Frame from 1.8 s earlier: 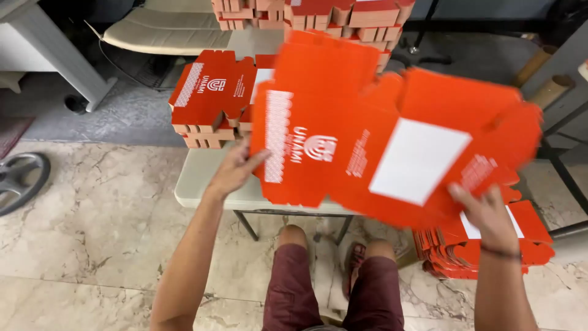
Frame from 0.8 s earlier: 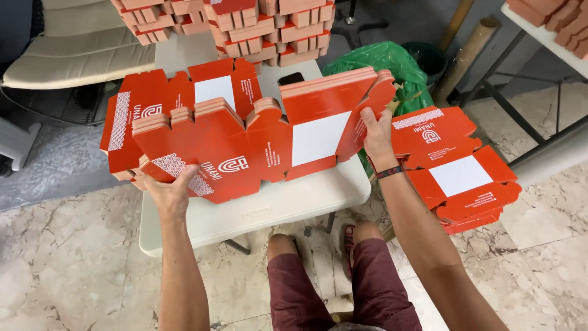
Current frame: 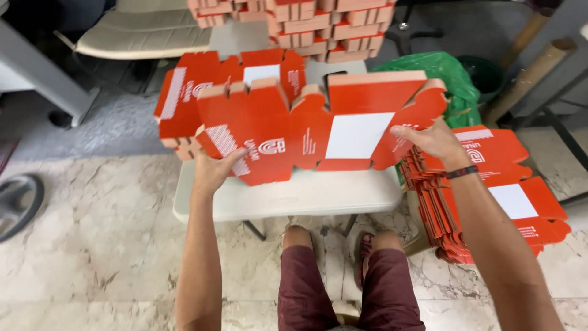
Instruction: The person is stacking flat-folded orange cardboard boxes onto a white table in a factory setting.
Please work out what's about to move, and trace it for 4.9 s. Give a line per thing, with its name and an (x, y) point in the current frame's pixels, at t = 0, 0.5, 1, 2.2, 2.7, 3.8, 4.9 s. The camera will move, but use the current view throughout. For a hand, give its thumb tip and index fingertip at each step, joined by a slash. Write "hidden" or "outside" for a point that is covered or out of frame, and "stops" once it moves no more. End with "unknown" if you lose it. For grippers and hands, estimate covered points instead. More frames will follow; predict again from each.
stack of flat orange cardboard boxes: (312, 131) (341, 266) (314, 293) (321, 297) (320, 309) (319, 317) (315, 315)
left hand: (251, 155)/(232, 133) (272, 278)/(255, 281) (260, 291)/(264, 286) (265, 298)/(268, 283) (298, 246)/(301, 251) (279, 261)/(285, 286) (272, 265)/(278, 290)
right hand: (393, 132)/(399, 112) (412, 277)/(428, 286) (392, 244)/(384, 249) (331, 246)/(366, 241) (324, 280)/(346, 268) outside/(363, 316) (371, 304)/(358, 298)

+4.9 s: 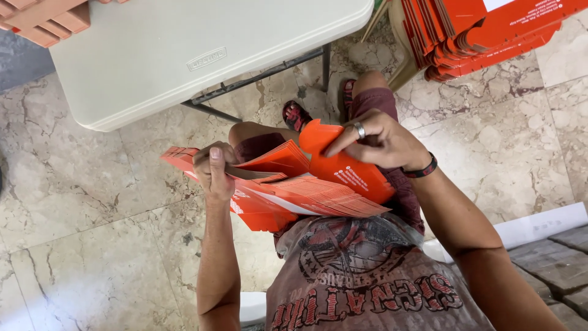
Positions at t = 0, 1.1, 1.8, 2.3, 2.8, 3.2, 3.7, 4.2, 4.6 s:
right hand: (343, 156)/(326, 154) (345, 176)/(327, 151) (341, 196)/(320, 157) (338, 184)/(322, 157) (338, 148)/(320, 146) (331, 190)/(313, 145) (335, 190)/(315, 147) (337, 154)/(312, 150) (329, 193)/(313, 151)

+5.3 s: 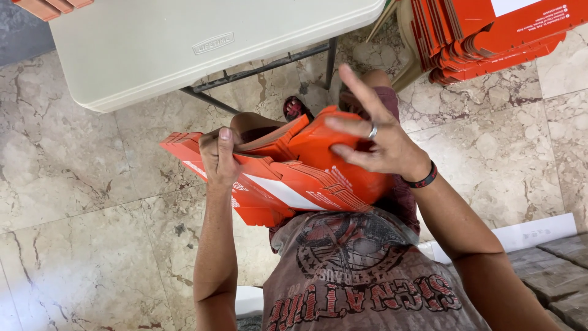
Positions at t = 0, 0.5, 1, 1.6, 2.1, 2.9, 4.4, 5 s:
stack of flat orange cardboard boxes: (280, 172) (280, 173) (280, 173) (280, 173) (281, 172) (280, 176) (297, 159) (310, 152)
left hand: (225, 130)/(232, 158) (226, 130)/(228, 159) (226, 131)/(232, 158) (225, 131)/(229, 159) (224, 133)/(230, 161) (226, 132)/(235, 159) (299, 86)/(289, 105) (342, 73)/(339, 46)
right hand: (334, 145)/(330, 121) (333, 191)/(315, 141) (329, 183)/(314, 143) (330, 183)/(316, 145) (330, 184)/(316, 147) (326, 163)/(323, 158) (367, 129)/(366, 134) (378, 126)/(379, 115)

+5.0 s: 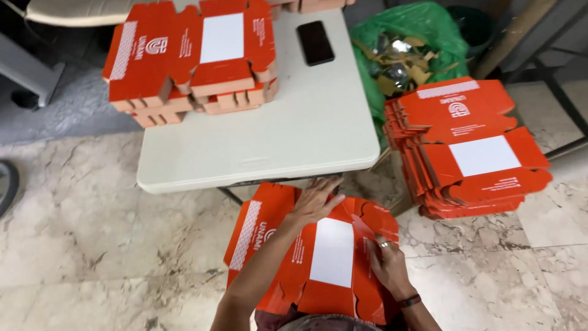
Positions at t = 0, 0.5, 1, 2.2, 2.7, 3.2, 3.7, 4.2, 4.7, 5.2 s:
stack of flat orange cardboard boxes: (308, 257) (322, 233) (308, 252) hidden (312, 256) (311, 244) (310, 214) (182, 29) (189, 41) (176, 39)
single flat orange cardboard box: (312, 253) (299, 253) (432, 140) (469, 134) stops
left hand: (342, 197)/(342, 177) (227, 212)/(244, 223) (249, 233)/(250, 228) unknown
right hand: (370, 245)/(371, 236) (374, 260)/(368, 254) (538, 202)/(545, 193) (431, 210)/(419, 220) (384, 240)/(387, 238) (418, 259)/(421, 241) (417, 222)/(413, 222) outside (261, 7)/(265, 5) (261, 46)/(280, 54)

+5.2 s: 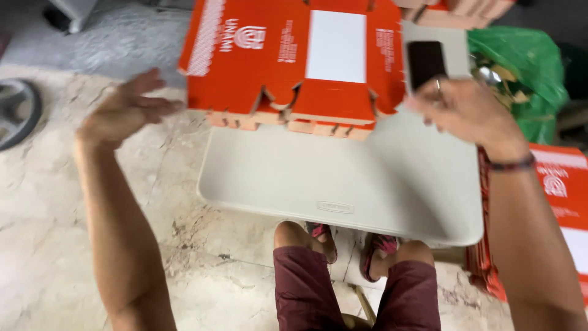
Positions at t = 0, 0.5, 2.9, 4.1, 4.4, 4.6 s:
stack of flat orange cardboard boxes: (296, 53) (296, 51) (317, 51) (292, 43) (293, 49) (294, 48)
left hand: (184, 96)/(166, 71) (211, 121)/(188, 113) (193, 68)/(157, 51) (197, 99)/(189, 82) (214, 115)/(199, 117) (217, 116)/(203, 116)
right hand: (407, 97)/(417, 104) (381, 123)/(406, 135) outside (394, 114)/(410, 114) (382, 123)/(423, 129) (385, 123)/(420, 132)

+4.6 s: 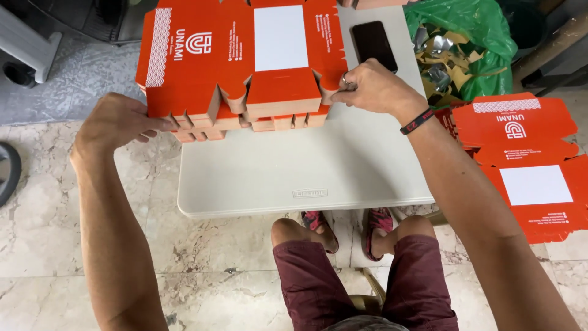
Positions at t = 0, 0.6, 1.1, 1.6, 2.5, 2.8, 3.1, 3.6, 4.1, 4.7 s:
stack of flat orange cardboard boxes: (243, 53) (248, 47) (252, 48) (264, 66) stops
thin bunch of flat orange cardboard boxes: hidden hidden hidden (563, 160) (530, 163) (528, 161) (527, 161) (547, 161) (551, 221) (539, 236)
right hand: (329, 101)/(361, 102) (335, 101)/(343, 100) (325, 102)/(351, 103) (479, 171)/(473, 193) (575, 180)/outside (570, 179)/(586, 186) (568, 177)/(586, 185) outside outside/(572, 255) outside/(587, 308)

